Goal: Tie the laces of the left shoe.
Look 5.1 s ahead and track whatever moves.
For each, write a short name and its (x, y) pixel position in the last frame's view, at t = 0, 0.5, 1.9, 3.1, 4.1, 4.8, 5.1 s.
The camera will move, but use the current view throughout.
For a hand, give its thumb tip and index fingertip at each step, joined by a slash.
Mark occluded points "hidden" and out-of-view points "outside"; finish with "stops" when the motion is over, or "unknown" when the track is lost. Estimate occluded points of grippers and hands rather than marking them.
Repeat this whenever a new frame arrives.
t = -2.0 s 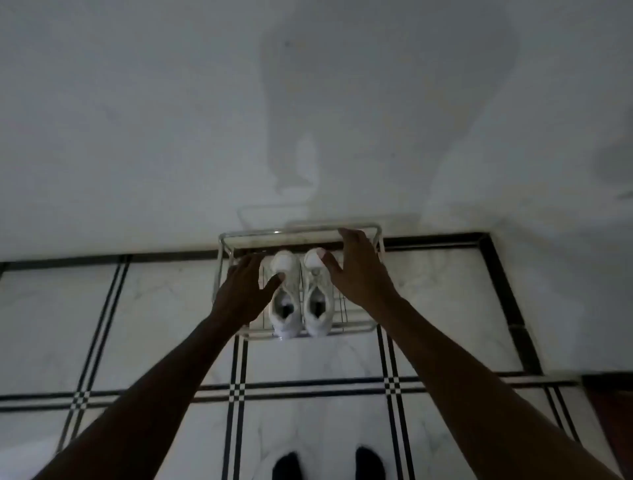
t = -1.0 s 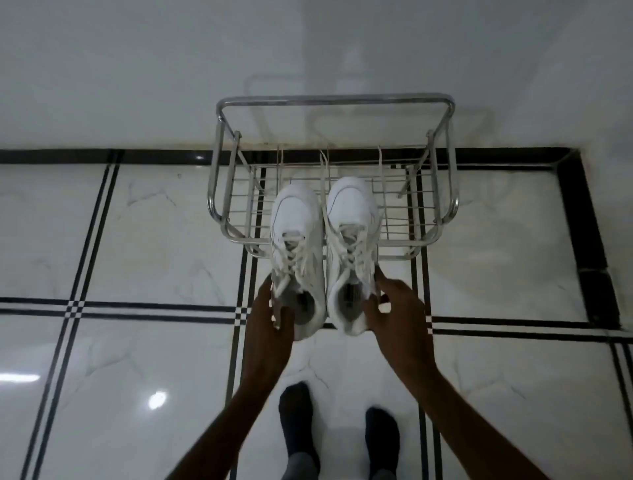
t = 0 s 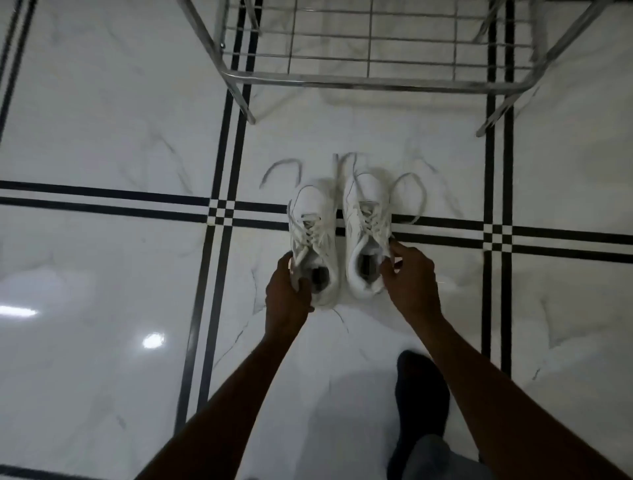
white lace-up sneaker: (314, 243) (313, 248) (306, 266) (304, 271) (308, 265) (300, 269) (291, 267)
left hand: (305, 274)/(290, 251) (302, 245)/(299, 243) (268, 221)/(280, 230) (286, 225)/(287, 207) (282, 252)/(286, 237) (273, 264)/(272, 259) (266, 257)/(265, 247)
right hand: (380, 258)/(390, 238) (314, 241)/(325, 245) (303, 228)/(324, 241) (296, 224)/(297, 215) (330, 250)/(317, 239) (320, 253)/(320, 252) (315, 252)/(314, 252)

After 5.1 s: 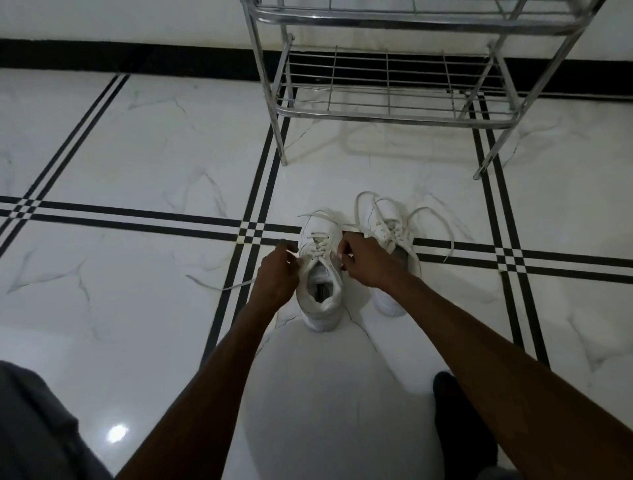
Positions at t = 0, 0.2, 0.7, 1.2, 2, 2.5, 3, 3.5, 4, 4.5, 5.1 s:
left hand: (298, 259)/(296, 253) (298, 259)/(301, 259) (289, 270)/(296, 262) (287, 278)/(288, 277) (308, 227)/(317, 232) (317, 233)/(329, 223) (315, 241)/(304, 214) (314, 247)/(324, 231) (283, 263)/(288, 260) (287, 254)/(285, 257) (282, 261)/(284, 255)
right hand: (345, 254)/(344, 255) (340, 257)/(341, 262) (360, 266)/(345, 264) (349, 266)/(348, 273) (339, 230)/(327, 218) (327, 235)/(322, 236) (323, 239)/(320, 237) (326, 238)/(325, 234) (373, 250)/(378, 246) (379, 245)/(375, 247) (379, 253)/(373, 248)

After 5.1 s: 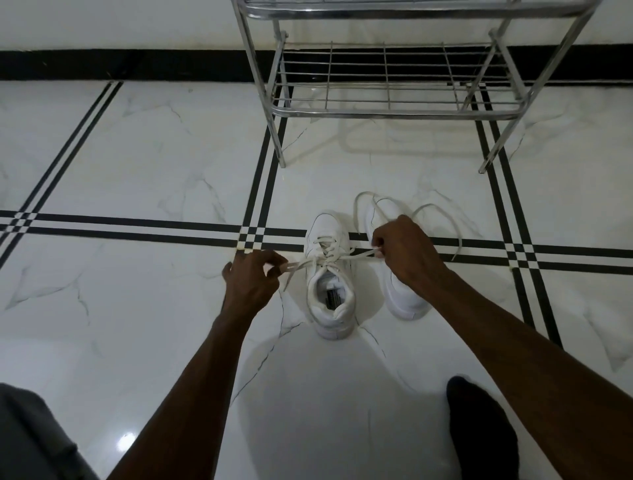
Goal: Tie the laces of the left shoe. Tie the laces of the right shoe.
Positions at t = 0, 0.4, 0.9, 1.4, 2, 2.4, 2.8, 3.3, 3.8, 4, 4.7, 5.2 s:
white lace-up sneaker: (329, 276) (329, 275) (329, 275) (308, 267) (325, 265) stops
white lace-up sneaker: (402, 261) (402, 261) (402, 261) (402, 261) (419, 256) (411, 268) (401, 272) (409, 273) (404, 274) (402, 275) (408, 276) (394, 275)
left hand: (283, 266)/(286, 261) (303, 265)/(311, 262) (306, 264)/(304, 268) (285, 226)/(287, 232) (407, 237)/(401, 235) (389, 243)/(381, 247) (379, 240)/(371, 247) (381, 191)/(388, 203) (389, 214)/(390, 232) (389, 216)/(391, 232) (339, 202)/(328, 230) (341, 235)/(333, 224)
right hand: (384, 254)/(377, 250) (355, 260)/(350, 266) (352, 267)/(354, 271) (342, 252)/(336, 250) (414, 234)/(415, 242) (396, 247)/(401, 246) (403, 252)/(402, 248) (386, 226)/(376, 225) (393, 240)/(410, 245) (402, 234)/(399, 231) (435, 213)/(421, 219) (431, 254)/(453, 254)

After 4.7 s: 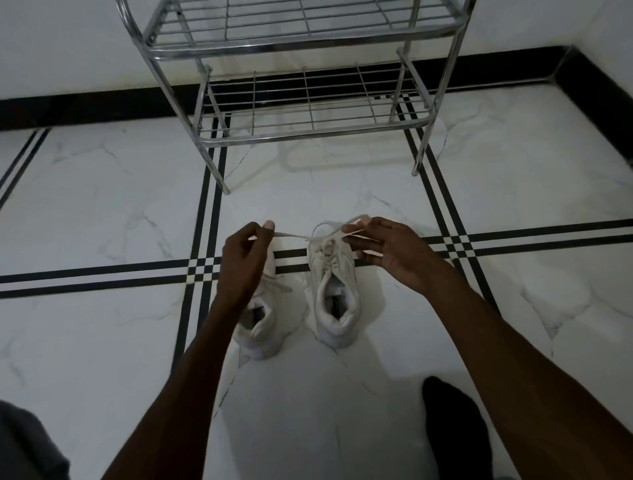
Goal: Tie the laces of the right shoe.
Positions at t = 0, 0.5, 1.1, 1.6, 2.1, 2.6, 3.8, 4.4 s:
left hand: (270, 224)/(264, 253) (282, 255)/(274, 246) (302, 272)/(312, 273) (296, 289)/(307, 286) (308, 290)/(307, 282) (307, 283)/(307, 290) (319, 249)/(321, 234) (313, 262)/(305, 236)
right hand: (363, 221)/(353, 228) (374, 260)/(394, 255) (355, 269)/(351, 268) (366, 274)/(353, 265) (356, 269)/(360, 270) (357, 271)/(358, 272) (330, 247)/(326, 244) (335, 258)/(333, 252)

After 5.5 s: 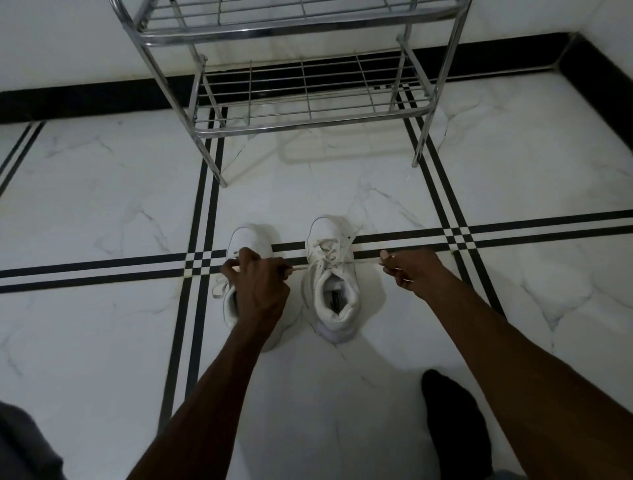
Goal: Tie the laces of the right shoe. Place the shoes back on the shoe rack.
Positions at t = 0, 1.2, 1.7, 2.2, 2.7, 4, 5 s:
white lace-up sneaker: (248, 281) (248, 281) (248, 281) (248, 281) (250, 288) outside outside
white lace-up sneaker: (332, 279) (333, 279) (333, 279) (333, 277) (332, 277) outside outside
left hand: (280, 277)/(288, 272) (308, 264)/(311, 265) (309, 269)/(311, 274) (296, 281)/(298, 287) (248, 270)/(245, 278) outside outside
right hand: (379, 259)/(384, 259) (345, 251)/(340, 250) (354, 267)/(352, 265) (366, 266)/(363, 264) (333, 293)/(344, 258) outside outside

